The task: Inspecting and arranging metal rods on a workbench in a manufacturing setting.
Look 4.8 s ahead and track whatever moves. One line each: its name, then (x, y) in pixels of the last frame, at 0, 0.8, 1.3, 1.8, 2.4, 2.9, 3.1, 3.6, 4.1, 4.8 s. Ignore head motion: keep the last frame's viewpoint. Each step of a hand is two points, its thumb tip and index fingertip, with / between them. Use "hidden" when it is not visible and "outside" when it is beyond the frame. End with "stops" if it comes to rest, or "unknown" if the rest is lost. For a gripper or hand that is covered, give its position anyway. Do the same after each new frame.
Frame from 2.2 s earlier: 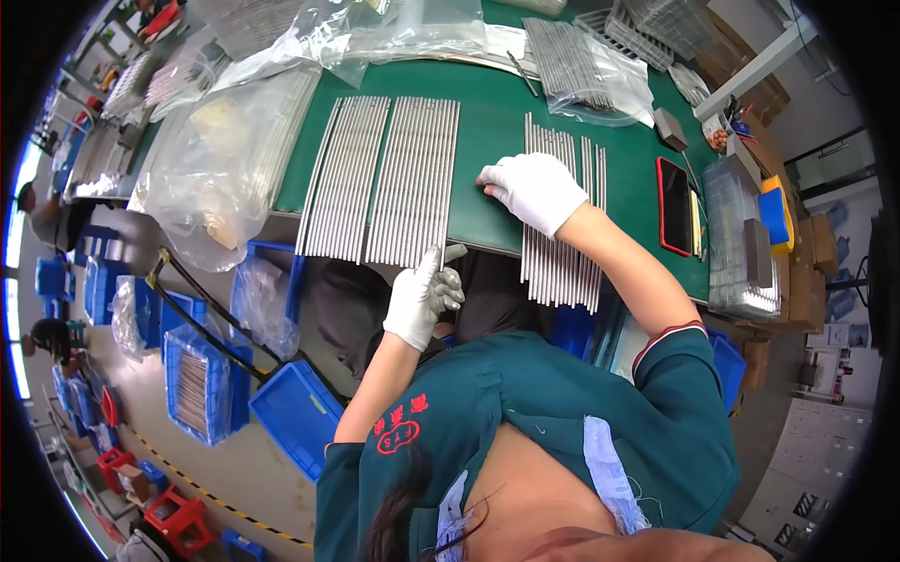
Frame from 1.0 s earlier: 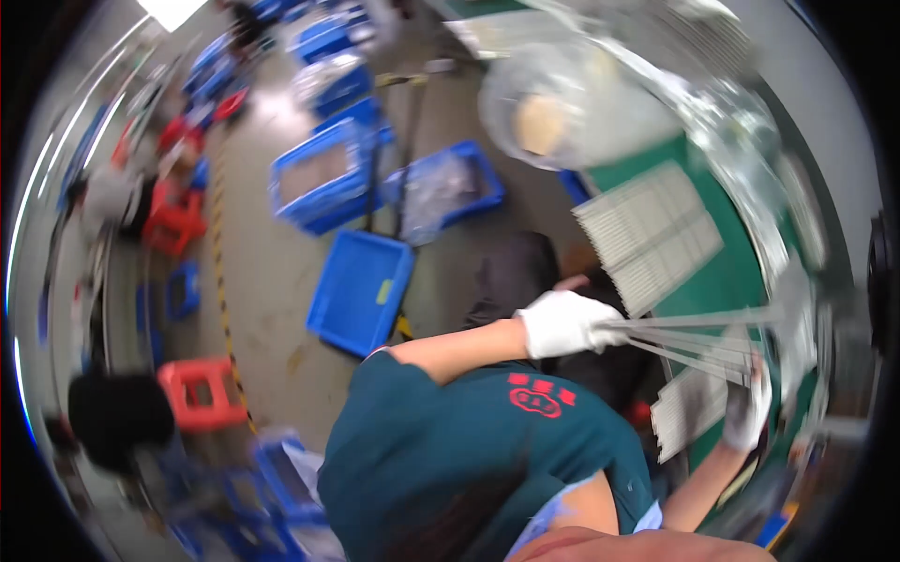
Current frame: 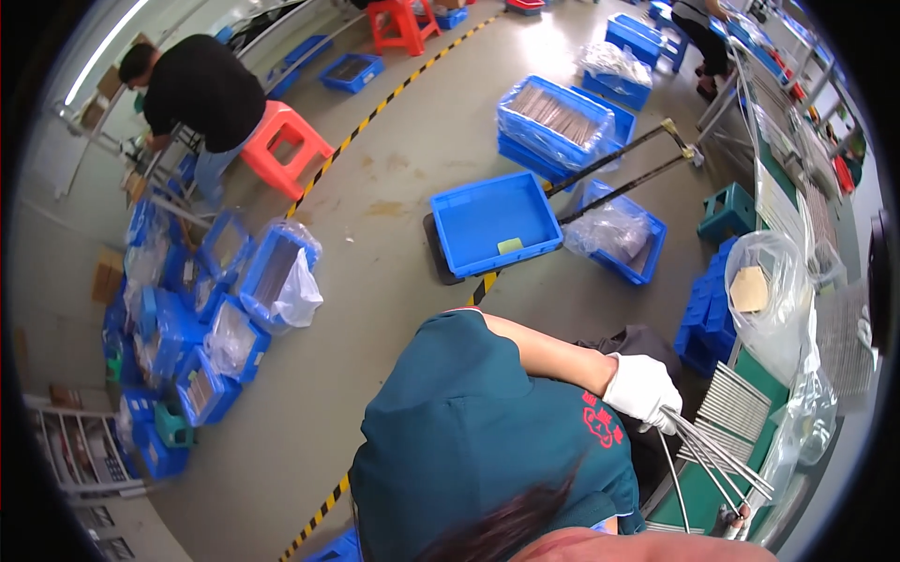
small bunch of metal rods: (710, 457) (729, 451) (758, 386) (728, 434) (737, 460) (741, 441) (709, 445) (695, 475) (686, 485) (677, 494)
left hand: (665, 433)/(655, 428) (670, 437)/(663, 424) (695, 394)/(687, 382) (689, 414)/(688, 402) (690, 422)/(686, 415) (693, 403)/(684, 401) (681, 408)/(669, 406) (666, 423)/(657, 417) (659, 427)/(652, 422) (650, 434)/(645, 427)
right hand: (737, 516)/(741, 503) (753, 523)/(757, 506) (712, 532)/(729, 521) outside outside outside outside (695, 539)/(694, 531) (691, 551)/(693, 544) (684, 559)/(683, 548)

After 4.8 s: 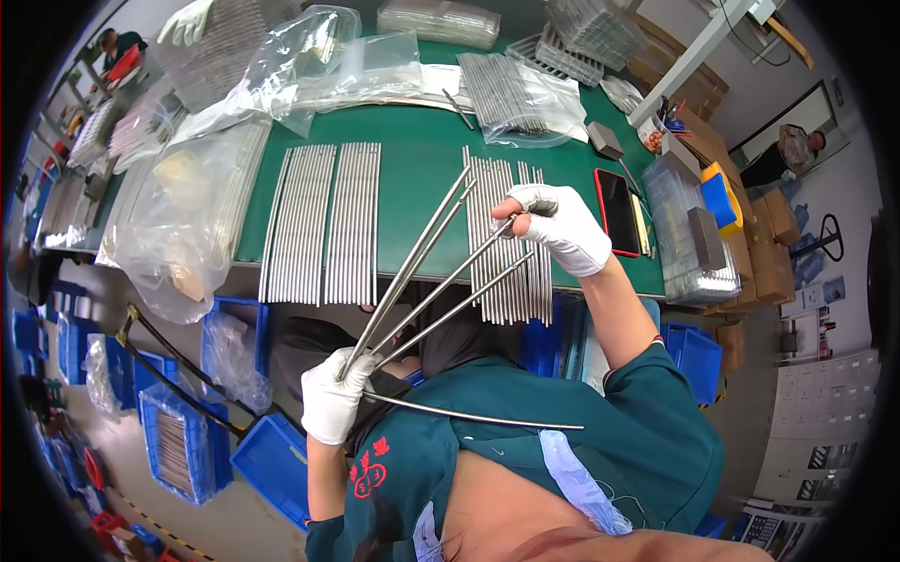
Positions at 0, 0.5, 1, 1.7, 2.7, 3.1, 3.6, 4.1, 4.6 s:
small bunch of metal rods: (425, 285) (430, 287) (437, 288) (442, 290) (442, 292) (407, 246) (444, 132) (455, 162) (431, 204)
left hand: (372, 358)/(370, 356) (379, 360)/(379, 358) (378, 361)/(377, 360) (386, 360)/(386, 363) (384, 353)/(390, 366) (407, 296)/(434, 301) (422, 262)/(467, 256) (407, 285)/(423, 287) (430, 293)/(445, 292)
right hand: (513, 226)/(498, 214) (513, 249)/(496, 236) (506, 201)/(492, 189) (524, 194)/(505, 182) (597, 126)/(574, 117) (468, 280)/(464, 257) (402, 180)/(400, 166) (423, 138)/(416, 140) (424, 224)/(409, 226)

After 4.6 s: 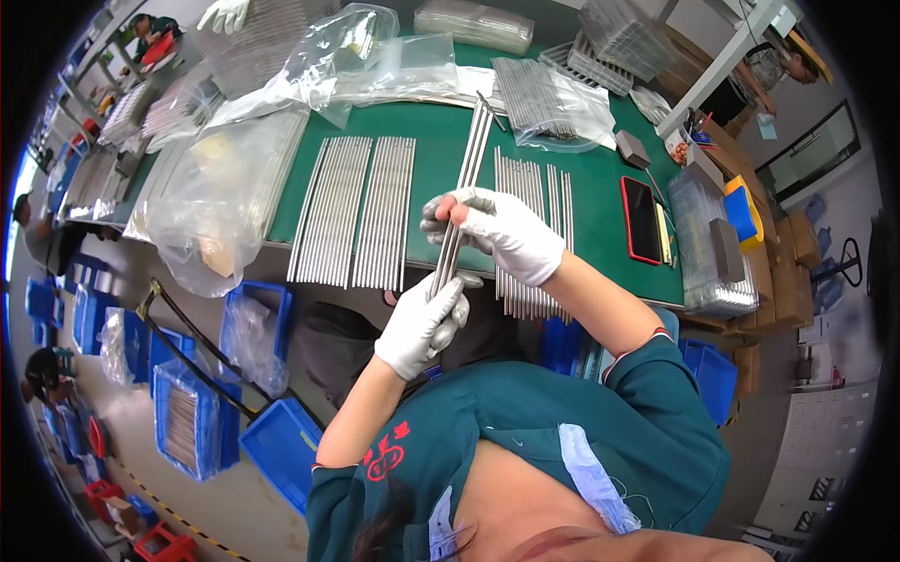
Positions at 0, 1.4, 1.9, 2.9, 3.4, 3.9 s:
small bunch of metal rods: (463, 197) (441, 257) (443, 257) (437, 259) (458, 273) (453, 280)
left hand: (456, 283)/(470, 283) (389, 332)/(387, 329) (391, 332)/(391, 331) (392, 333)/(392, 332) (405, 344)/(406, 341) (395, 338)/(397, 337)
right hand: (455, 214)/(440, 216) (544, 232)/(536, 216) (540, 244)/(531, 223) (541, 260)/(533, 242) (536, 231)/(527, 217) (553, 215)/(548, 203)

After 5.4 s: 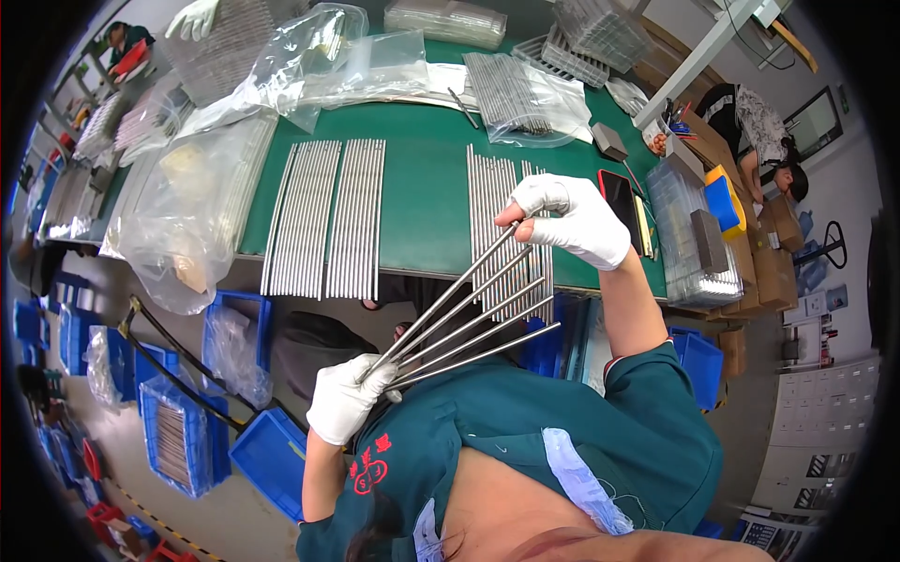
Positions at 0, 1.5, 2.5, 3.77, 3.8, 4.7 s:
small bunch of metal rods: (457, 316) (431, 228) (454, 231) (454, 231) (454, 231) hidden
larger bunch of metal rods: (363, 216) (363, 216) (363, 216) (379, 231) (380, 230) (392, 241)
left hand: (393, 365)/(392, 367) (413, 278)/(443, 280) (355, 276)/(385, 277) (378, 264)/(407, 270) (381, 267)/(407, 272) (377, 323)/(377, 329)
right hand: (517, 243)/(508, 222) (439, 233)/(430, 228) (452, 216)/(442, 212) (475, 245)/(462, 239) (477, 248)/(464, 239) (514, 201)/(504, 188)

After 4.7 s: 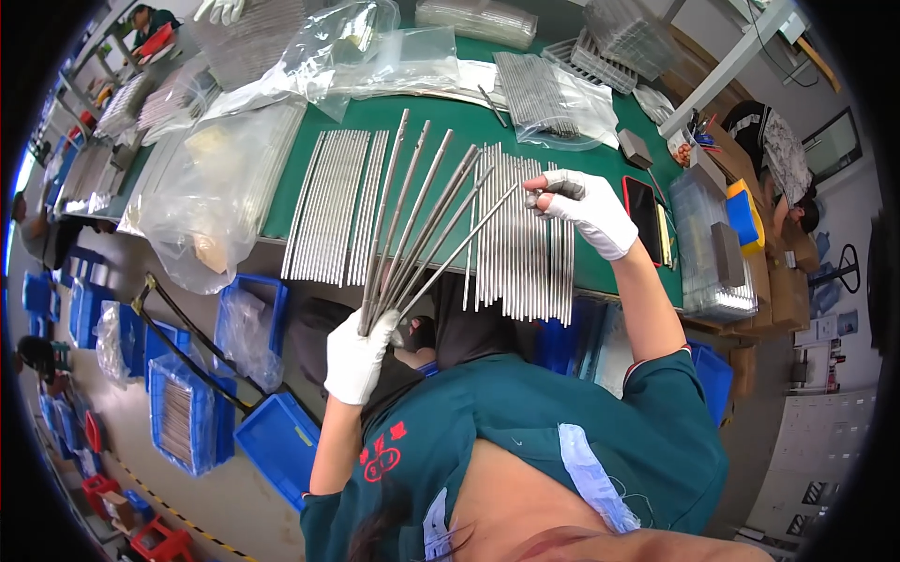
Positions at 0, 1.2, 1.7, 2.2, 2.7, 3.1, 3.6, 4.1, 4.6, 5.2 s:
larger bunch of metal rods: (418, 232) (420, 254) (432, 264) (430, 264) (432, 264) (443, 275) (452, 284) (457, 290) (464, 296) (467, 301)
left hand: (396, 314)/(395, 320) (388, 336)/(388, 342) (396, 338)/(397, 340) (390, 338)/(391, 341) (385, 336)/(389, 335) (385, 339)/(384, 335) (393, 346)/(391, 343) (394, 348)/(399, 349) (400, 353)/(403, 355) (401, 351)/(404, 361)
right hand: (540, 200)/(531, 187) (553, 204)/(538, 191) (530, 228)/(514, 211) (532, 240)/(521, 221) (534, 272)/(526, 248) (531, 238)/(522, 214) (533, 227)/(525, 206) (547, 195)/(538, 181) (536, 231)/(525, 215) (534, 220)/(524, 201)

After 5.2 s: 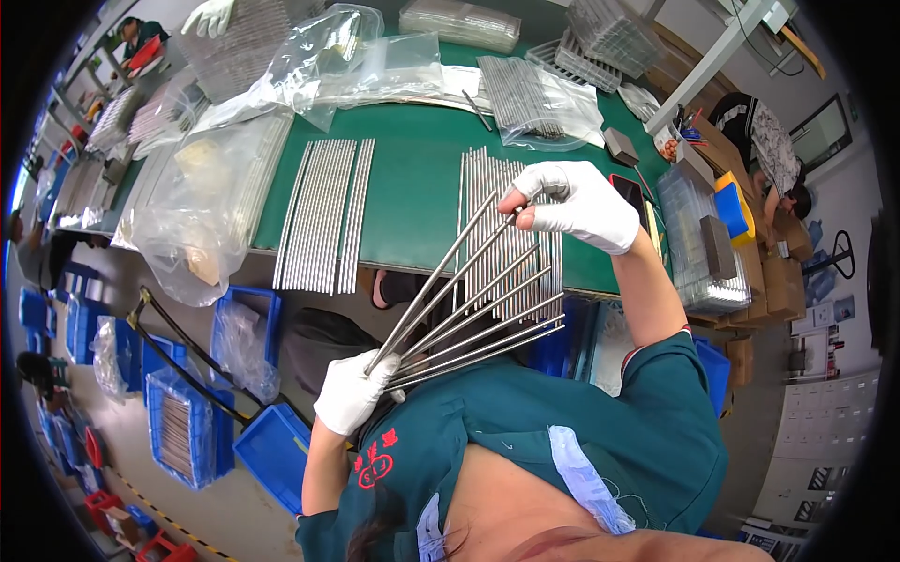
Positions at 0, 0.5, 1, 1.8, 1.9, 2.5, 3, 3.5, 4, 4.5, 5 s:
larger bunch of metal rods: (457, 305) (461, 309) (463, 308) (407, 236) (415, 244) (447, 151) (447, 201) (397, 223) (398, 249) (411, 268) (408, 274)
left hand: (394, 356)/(397, 366) (400, 356)/(400, 370) (403, 360)/(400, 377) (411, 283)/(434, 291) (424, 271)/(446, 282) (417, 275)/(429, 263) (447, 291)/(460, 295) (379, 311)/(384, 299) (373, 341)/(372, 343) (368, 354)/(363, 350) (365, 356)/(359, 349)
right hand: (519, 223)/(510, 205) (515, 249)/(506, 230) (518, 223)/(505, 204) (488, 222)/(462, 208) (460, 257)/(424, 237) (412, 156)/(431, 179) (422, 205)/(429, 237) (490, 218)/(472, 222) (513, 210)/(500, 202) (525, 257)/(519, 236) (526, 292)/(521, 265)

